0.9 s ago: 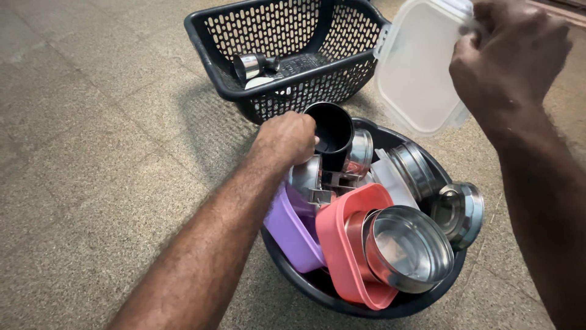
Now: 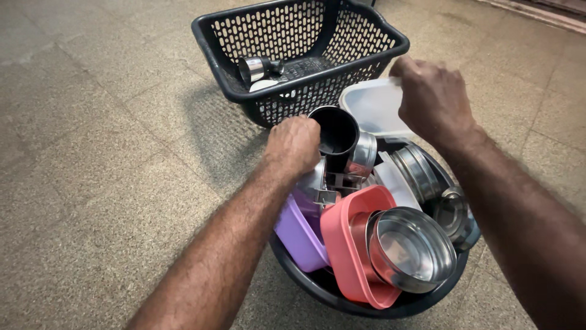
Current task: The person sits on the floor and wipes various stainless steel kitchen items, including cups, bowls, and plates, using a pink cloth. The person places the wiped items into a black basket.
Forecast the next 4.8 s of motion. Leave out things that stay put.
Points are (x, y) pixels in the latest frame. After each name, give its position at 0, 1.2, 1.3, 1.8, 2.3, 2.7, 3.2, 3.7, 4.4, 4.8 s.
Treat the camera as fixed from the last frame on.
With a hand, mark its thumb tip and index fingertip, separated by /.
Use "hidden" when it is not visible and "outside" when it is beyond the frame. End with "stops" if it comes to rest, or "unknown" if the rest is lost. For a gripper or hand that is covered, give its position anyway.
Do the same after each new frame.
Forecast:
translucent white plastic lid: (378, 108) (357, 158) (357, 158) hidden hidden hidden hidden hidden hidden hidden
left hand: (306, 144)/(306, 137) (250, 169)/(250, 149) (223, 210)/(231, 201) outside outside outside outside outside outside outside
right hand: (408, 84)/(396, 79) (384, 187)/(379, 171) (358, 239)/(354, 225) outside outside outside outside outside outside outside

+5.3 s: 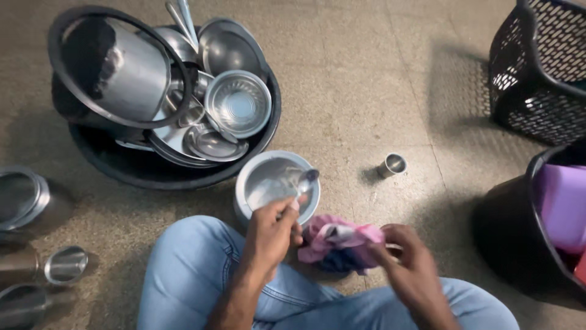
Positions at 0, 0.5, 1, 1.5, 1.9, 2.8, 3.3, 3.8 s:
small steel spoon: (301, 191) (329, 229) (361, 275) (350, 256) (361, 242) hidden hidden hidden
pink and blue cloth: (339, 244) (333, 236) (356, 231) (352, 231) (359, 229) (330, 231) (329, 224) (334, 226)
left hand: (296, 203)/(305, 198) (342, 256)/(344, 272) (355, 276)/(361, 284) (342, 259)/(341, 262) (349, 260)/(358, 269) (348, 259)/(349, 267) (345, 245)/(343, 254) (349, 246)/(345, 255)
right hand: (371, 241)/(371, 235) (359, 237)/(364, 215) (408, 206)/(391, 199) (391, 224)/(379, 219) (420, 239)/(379, 231) (365, 224)/(349, 228) (354, 224)/(343, 234) (361, 233)/(350, 235)

